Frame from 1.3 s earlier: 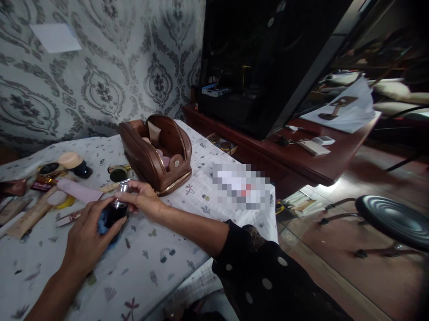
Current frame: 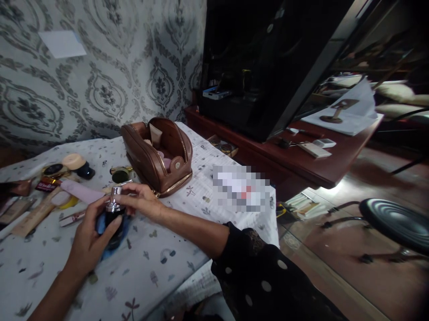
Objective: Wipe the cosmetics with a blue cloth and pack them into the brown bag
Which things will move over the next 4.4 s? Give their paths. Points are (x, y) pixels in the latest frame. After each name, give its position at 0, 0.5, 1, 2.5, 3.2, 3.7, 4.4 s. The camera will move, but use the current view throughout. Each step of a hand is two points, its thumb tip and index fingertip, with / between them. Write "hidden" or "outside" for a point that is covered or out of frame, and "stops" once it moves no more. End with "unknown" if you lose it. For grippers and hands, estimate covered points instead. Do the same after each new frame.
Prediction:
dark bottle with silver cap: (114, 213) (118, 210) (117, 210) (113, 221) (115, 223) (140, 171) (164, 125)
blue cloth: (111, 237) (109, 239) (111, 247) (99, 226) (94, 224) (135, 217) (126, 146)
left hand: (118, 215)/(111, 197) (124, 220)/(116, 198) (115, 216)/(120, 193) (101, 188)/(100, 202) (97, 183)/(102, 189) (143, 192)/(138, 169) (145, 123)/(151, 123)
right hand: (105, 197)/(116, 195) (106, 200)/(125, 192) (115, 187)/(114, 190) (95, 218)/(105, 215) (109, 213)/(102, 211) (143, 178)/(151, 162) (166, 115)/(167, 115)

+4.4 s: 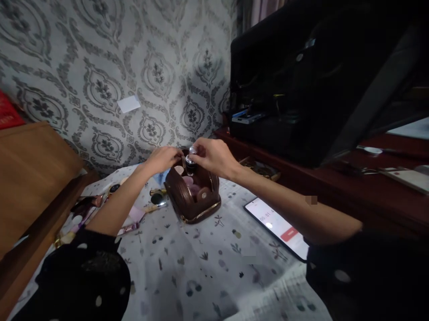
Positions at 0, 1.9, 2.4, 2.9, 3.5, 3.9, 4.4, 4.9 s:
blue cloth: (162, 177) (161, 171) (162, 173) (185, 171) (160, 212) (149, 235) (156, 235) (154, 233)
left hand: (176, 158)/(182, 157) (190, 182)/(190, 180) (191, 182)/(192, 180) (183, 172)/(188, 174) (163, 191)/(167, 189) (151, 219)/(154, 218) (153, 226)/(156, 222) (152, 227)/(153, 225)

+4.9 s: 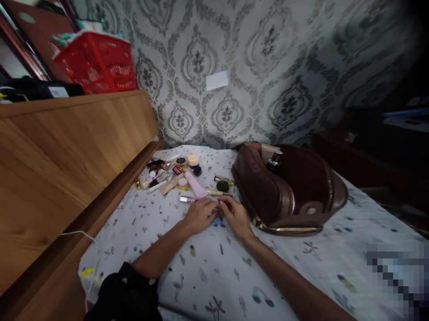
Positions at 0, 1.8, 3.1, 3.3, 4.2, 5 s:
blue cloth: (216, 218) hidden (174, 178) (173, 183) (176, 201) (185, 231)
square gold perfume bottle with round black label: (181, 161) (181, 161) (184, 171) (182, 178) (187, 195) (198, 224)
right hand: (220, 202)/(216, 201) (221, 205)/(216, 206) (220, 205)/(216, 206) (220, 206)/(215, 207) (205, 204)/(203, 204) (193, 234)/(197, 215)

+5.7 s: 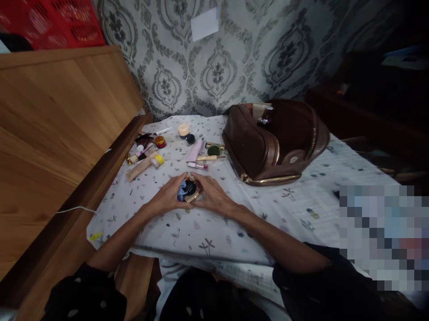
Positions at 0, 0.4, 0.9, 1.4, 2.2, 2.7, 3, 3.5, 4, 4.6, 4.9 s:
blue cloth: (182, 191) (193, 179) (193, 178) (193, 176) (193, 168) (190, 170) (188, 175) (188, 178) (188, 165) stops
square gold perfume bottle with round black label: (191, 189) (202, 174) (208, 178) (205, 174) (204, 178) (205, 178) (202, 178) (204, 169) (203, 175) stops
left hand: (192, 207)/(188, 173) (203, 192)/(194, 157) (192, 167)/(193, 163) (193, 173)/(196, 165) (189, 172)/(197, 165) (188, 174)/(198, 168) (187, 173)/(194, 165) (188, 173)/(193, 165) (184, 171)/(191, 160) (185, 174)/(195, 164) (183, 174)/(193, 164)
right hand: (190, 203)/(188, 173) (205, 175)/(203, 164) (206, 174)/(205, 165) (213, 166)/(213, 158) (203, 183)/(202, 171) (203, 184)/(202, 174) (204, 184)/(203, 176) (208, 176)/(213, 169) (205, 180)/(205, 171) (206, 184)/(208, 180) (207, 183)/(213, 182)

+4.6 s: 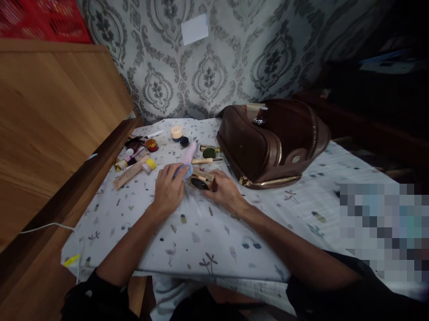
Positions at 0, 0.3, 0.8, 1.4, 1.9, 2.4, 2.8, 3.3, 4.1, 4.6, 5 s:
blue cloth: (186, 172) (184, 173) (183, 169) (186, 171) (184, 173) (193, 173) (187, 173) (198, 179) (186, 174) (200, 183) (192, 176)
square gold perfume bottle with round black label: (201, 181) (200, 179) (201, 181) (200, 180) (201, 177) (203, 179) (198, 178) (203, 184) (197, 185) (192, 172) (199, 181)
left hand: (180, 180)/(190, 168) (177, 179)/(188, 168) (177, 178)/(188, 164) (180, 179)/(191, 168) (176, 181)/(188, 168) (185, 180)/(197, 165) (182, 178)/(191, 167) (191, 185)/(206, 172) (187, 179)/(197, 167) (202, 193)/(212, 188) (187, 184)/(201, 174)
right hand: (203, 189)/(205, 185) (204, 188)/(210, 187) (203, 183)/(205, 165) (202, 189)/(200, 174) (204, 183)/(208, 182) (199, 187)/(198, 176) (200, 187)/(197, 180) (199, 187)/(202, 186) (194, 197)/(191, 181) (206, 177)/(202, 176) (201, 177)/(201, 176)

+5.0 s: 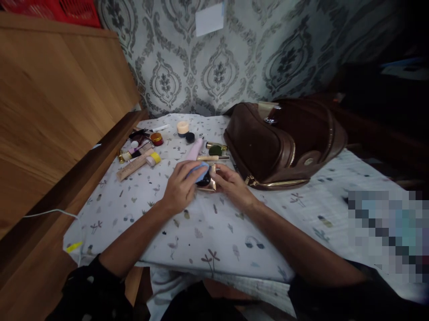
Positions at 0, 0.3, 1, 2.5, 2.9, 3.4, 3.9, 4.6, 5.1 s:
blue cloth: (200, 171) (191, 168) (195, 169) (213, 180) (201, 170) (201, 186) (210, 173) (223, 153) (235, 151)
square gold perfume bottle with round black label: (206, 177) (207, 172) (208, 172) (218, 178) (217, 171) (221, 171) (215, 164) (267, 132) (296, 133)
left hand: (195, 179)/(209, 170) (185, 176)/(197, 162) (189, 175)/(199, 161) (205, 188)/(222, 174) (192, 179)/(207, 164) (202, 177)/(200, 168) unknown
right hand: (210, 172)/(208, 172) (216, 167)/(214, 167) (217, 167)/(217, 170) (219, 165)/(206, 174) (227, 161)/(207, 166) (227, 167)/(205, 165) (214, 174)/(206, 159) (263, 146)/(267, 150) (309, 143)/(297, 137)

